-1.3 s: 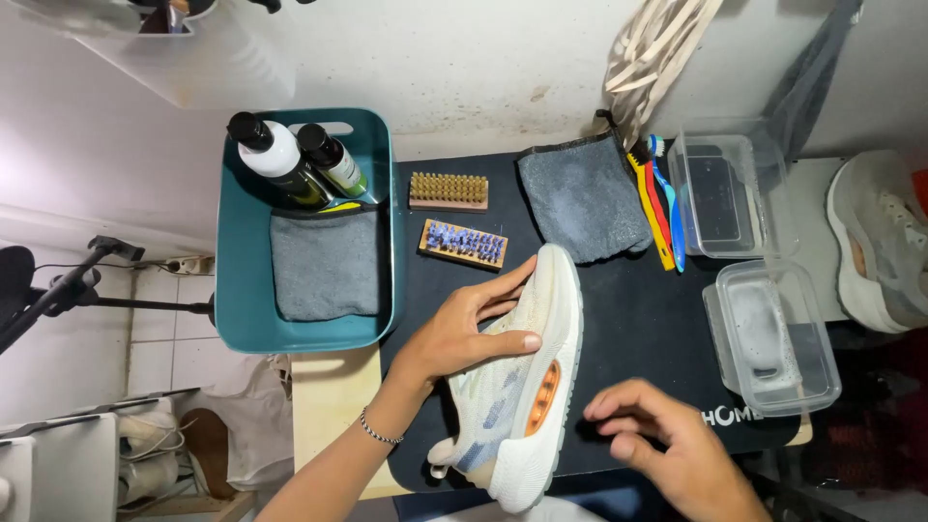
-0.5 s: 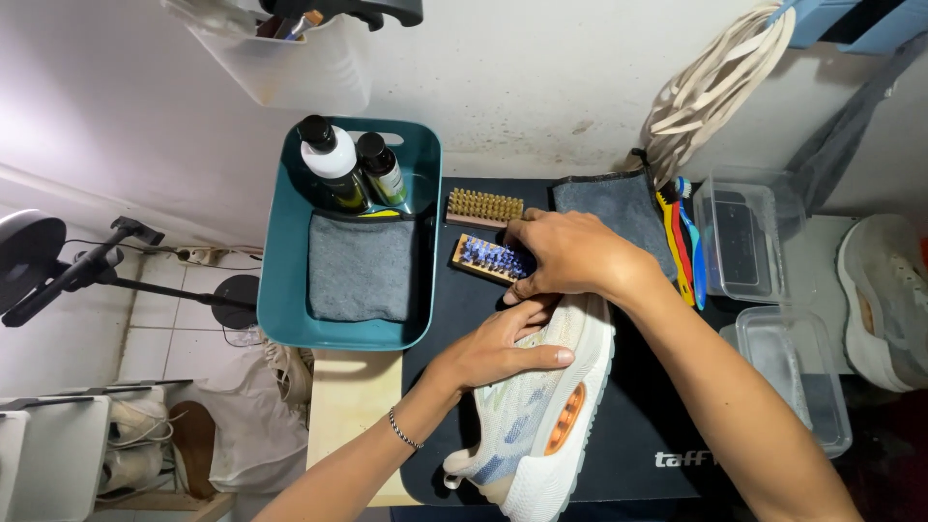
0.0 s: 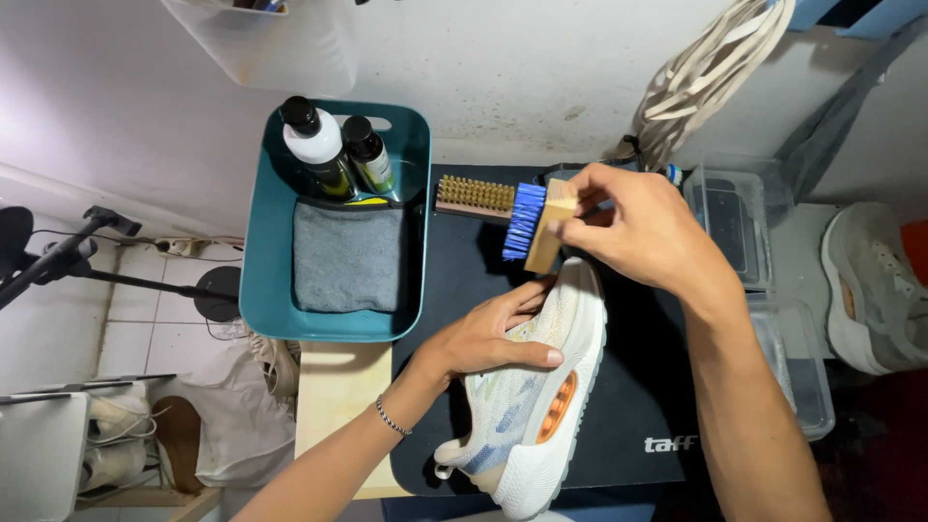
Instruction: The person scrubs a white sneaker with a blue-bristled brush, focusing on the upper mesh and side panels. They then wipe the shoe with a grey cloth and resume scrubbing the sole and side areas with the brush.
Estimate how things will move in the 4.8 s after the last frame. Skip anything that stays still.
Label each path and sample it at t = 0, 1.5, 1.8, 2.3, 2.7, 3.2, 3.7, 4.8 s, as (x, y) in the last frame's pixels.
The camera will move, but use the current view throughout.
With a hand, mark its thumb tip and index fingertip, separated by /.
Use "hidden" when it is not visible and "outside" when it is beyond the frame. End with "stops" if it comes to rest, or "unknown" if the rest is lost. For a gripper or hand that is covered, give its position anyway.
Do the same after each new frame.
white sneaker with orange sole insert: (536, 389) (572, 392) (572, 395) (565, 396) (569, 399) (559, 412) stops
blue-bristled wooden brush: (538, 225) (798, 370) (821, 374) (842, 383) (887, 376) (788, 348) (631, 387) (650, 373)
left hand: (561, 367)/(562, 282) (613, 398)/(607, 283) (627, 404)/(619, 276) (599, 413)/(613, 285) (612, 404)/(611, 293) (597, 425)/(629, 305) stops
right hand: (563, 231)/(567, 208) (789, 374)/(826, 352) (813, 382)/(853, 351) (826, 392)/(882, 364) (877, 397)/outside (898, 351)/(799, 310) (597, 440)/(580, 404) (607, 391)/(614, 364)

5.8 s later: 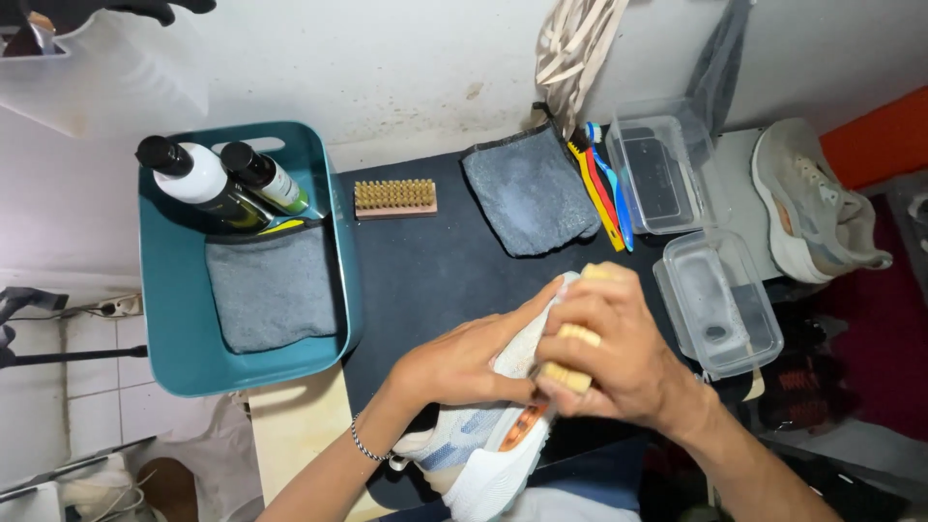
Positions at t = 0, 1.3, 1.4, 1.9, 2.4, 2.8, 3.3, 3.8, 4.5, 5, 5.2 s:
white sneaker with orange sole insert: (508, 397) (500, 369) (511, 371) (510, 350) (510, 352) (518, 360) (531, 357) (525, 351) (510, 354) stops
blue-bristled wooden brush: (581, 331) (625, 320) (642, 317) (627, 265) (613, 293) (612, 306) (607, 318) (624, 269) (616, 291) (615, 268) (616, 282)
left hand: (542, 395)/(563, 276) (454, 409)/(401, 351) (464, 415)/(415, 354) (458, 398)/(418, 363) (452, 401)/(424, 379) (459, 411)/(436, 398) (479, 413)/(453, 404) (466, 412)/(441, 400) (441, 410)/(414, 389) (458, 372)/(438, 362) (490, 356)/(437, 388)
right hand: (542, 383)/(542, 357) (607, 317)/(603, 304) (637, 312)/(621, 298) (626, 263)/(613, 249) (596, 287)/(590, 279) (591, 309)/(596, 297) (577, 354)/(586, 327) (605, 264)/(604, 255) (581, 329)/(583, 313) (591, 264)/(593, 253) (590, 277)/(597, 265)

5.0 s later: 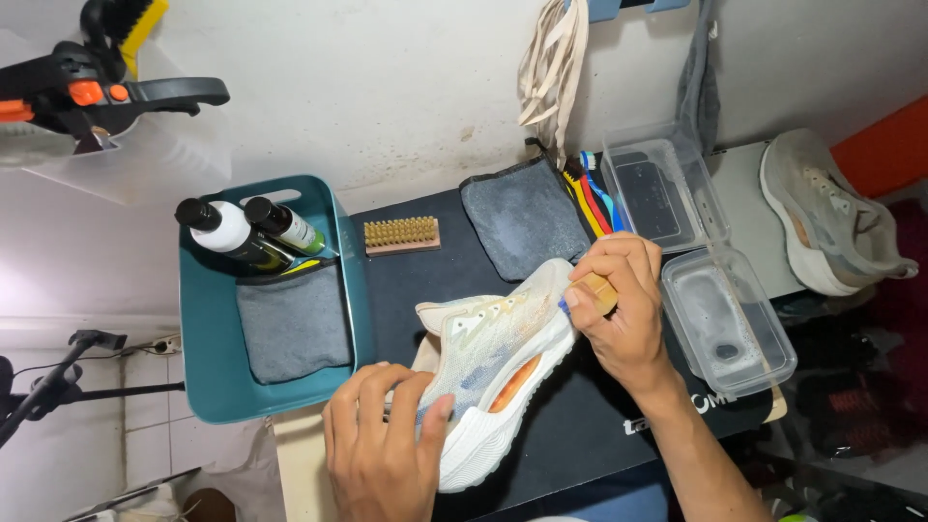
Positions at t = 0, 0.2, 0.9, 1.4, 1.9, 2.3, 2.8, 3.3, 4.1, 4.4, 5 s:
white sneaker with orange sole insert: (490, 370) (493, 372) (494, 380) (495, 378) (495, 375) (504, 379) (511, 377) (506, 377) (508, 382) stops
blue-bristled wooden brush: (594, 290) (595, 304) (596, 329) (599, 332) (599, 350) (609, 352) (615, 327) (593, 368) (611, 320) (606, 319) (564, 379)
left hand: (443, 393)/(428, 384) (480, 378)/(431, 409) (492, 372)/(441, 410) (490, 374)/(433, 419) (486, 370)/(437, 392) (524, 381)/(458, 367) (525, 382)/(462, 367) (522, 377)/(461, 366) (520, 385)/(464, 370) (515, 383)/(463, 371) (523, 380)/(484, 391)
right hand: (570, 288)/(574, 277) (568, 300)/(577, 288) (559, 356)/(568, 345) (573, 375)/(577, 355) (566, 390)/(580, 372) (572, 382)/(582, 380) (594, 353)/(610, 335) (555, 402)/(575, 389) (590, 345)/(606, 326) (589, 340)/(604, 320) (541, 429)/(550, 400)

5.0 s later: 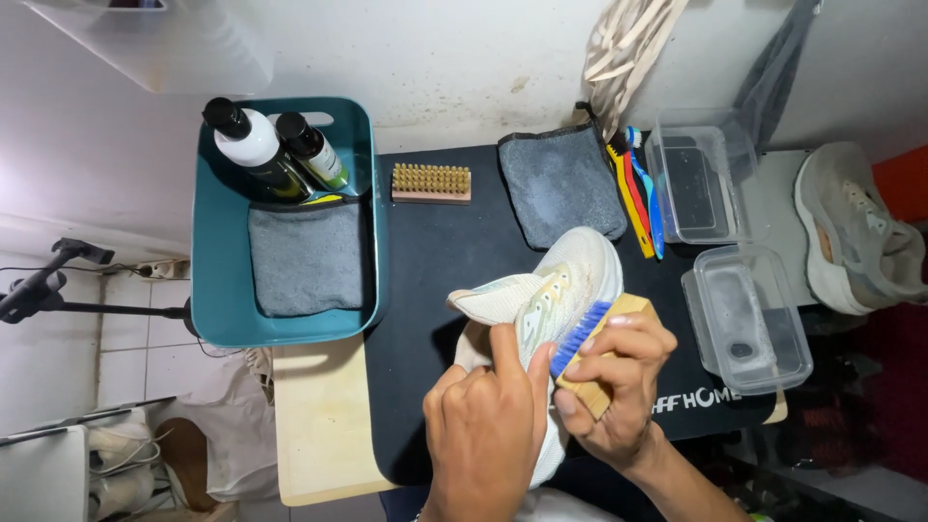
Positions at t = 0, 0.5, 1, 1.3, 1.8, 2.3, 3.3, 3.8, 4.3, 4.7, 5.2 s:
white sneaker with orange sole insert: (539, 345) (539, 349) (538, 350) (537, 350) (537, 348) (532, 346) (528, 349) (519, 349) (521, 348) (522, 347) (513, 347)
blue-bristled wooden brush: (596, 349) (602, 338) (623, 315) (629, 312) (625, 319) (603, 344) (590, 343) (601, 334) (637, 310) (634, 283) (640, 264)
left hand: (551, 345)/(508, 351) (538, 348)/(499, 351) (538, 348)/(500, 346) (540, 349)/(502, 350) (539, 351)/(502, 352) (535, 348)/(493, 344) (530, 352)/(487, 333) (511, 352)/(462, 343) (512, 352)/(463, 341) (513, 354)/(469, 331) (497, 358)/(455, 339)
right hand: (566, 396)/(576, 368) (567, 371)/(583, 353) (590, 346)/(607, 325) (606, 363)/(628, 336) (604, 370)/(625, 348) (578, 397)/(596, 375) (565, 413)/(560, 365) (564, 387)/(566, 360) (598, 349)/(616, 333) (623, 314)/(629, 294) (633, 261)/(631, 254)

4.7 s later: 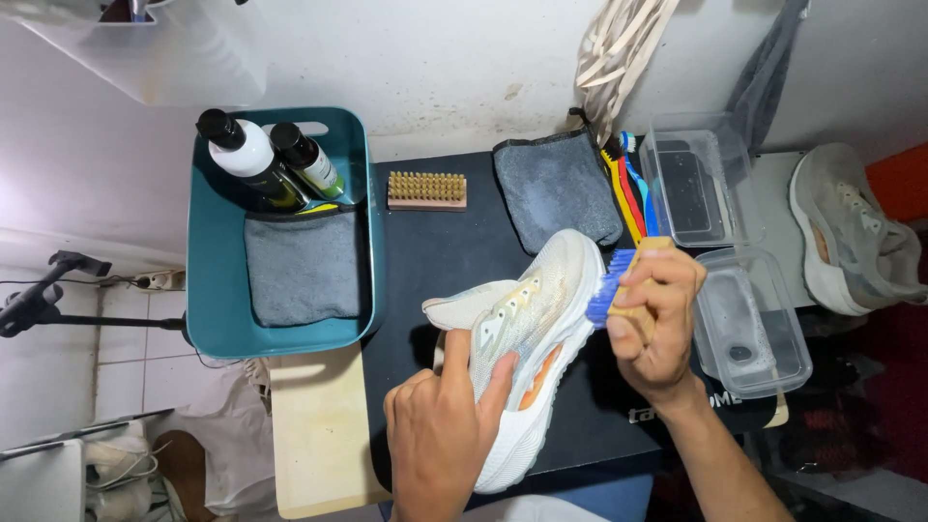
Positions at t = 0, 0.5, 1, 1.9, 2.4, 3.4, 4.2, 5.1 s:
white sneaker with orange sole insert: (519, 354) (510, 354) (502, 349) (501, 348) (505, 356) stops
blue-bristled wooden brush: (629, 289) (634, 269) (627, 289) (595, 329) (590, 336) (635, 273) (631, 290) (625, 307)
left hand: (510, 361)/(466, 338) (494, 365)/(452, 347) (486, 363)/(445, 346) (500, 352)/(439, 345) (515, 363)/(453, 366) stops
right hand: (619, 319)/(624, 300) (627, 266)/(625, 259) (583, 315)/(592, 310) (540, 362)/(558, 349) (528, 374)/(544, 369) (635, 287)/(626, 289) (596, 327)/(600, 326) (580, 356)/(587, 342)

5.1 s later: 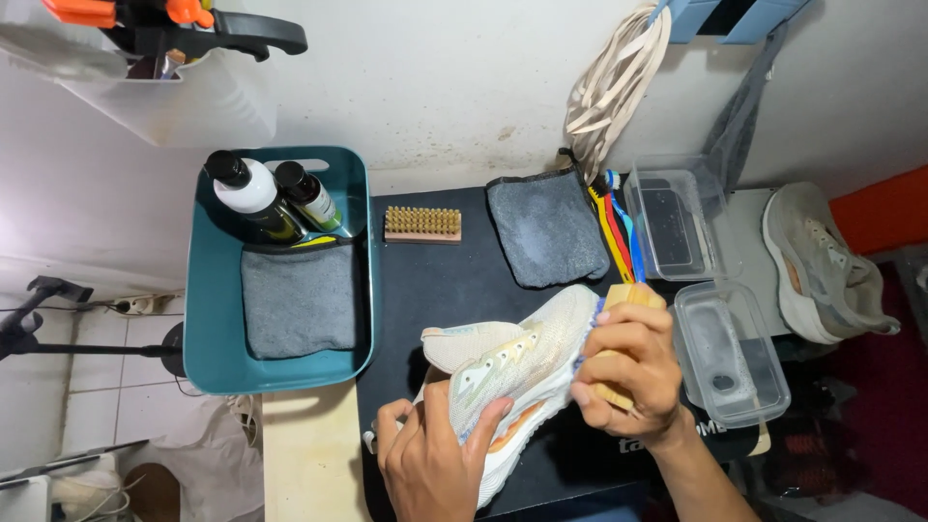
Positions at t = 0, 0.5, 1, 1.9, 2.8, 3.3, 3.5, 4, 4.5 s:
blue-bristled wooden brush: (618, 345) (621, 328) (626, 327) (596, 374) (543, 399) (593, 349) (607, 337) (567, 407) (596, 390)
left hand: (510, 399)/(449, 405) (503, 397)/(446, 399) (506, 397)/(453, 389) (484, 395)/(448, 379) (458, 398)/(437, 378) (478, 396)/(440, 379) stops
right hand: (576, 392)/(581, 378) (596, 360)/(598, 348) (599, 326)/(603, 330) (531, 374)/(549, 376) (478, 449)/(494, 448) (544, 383)/(557, 376) (572, 357)/(584, 363) (503, 458)/(516, 451) (537, 423)/(550, 428)

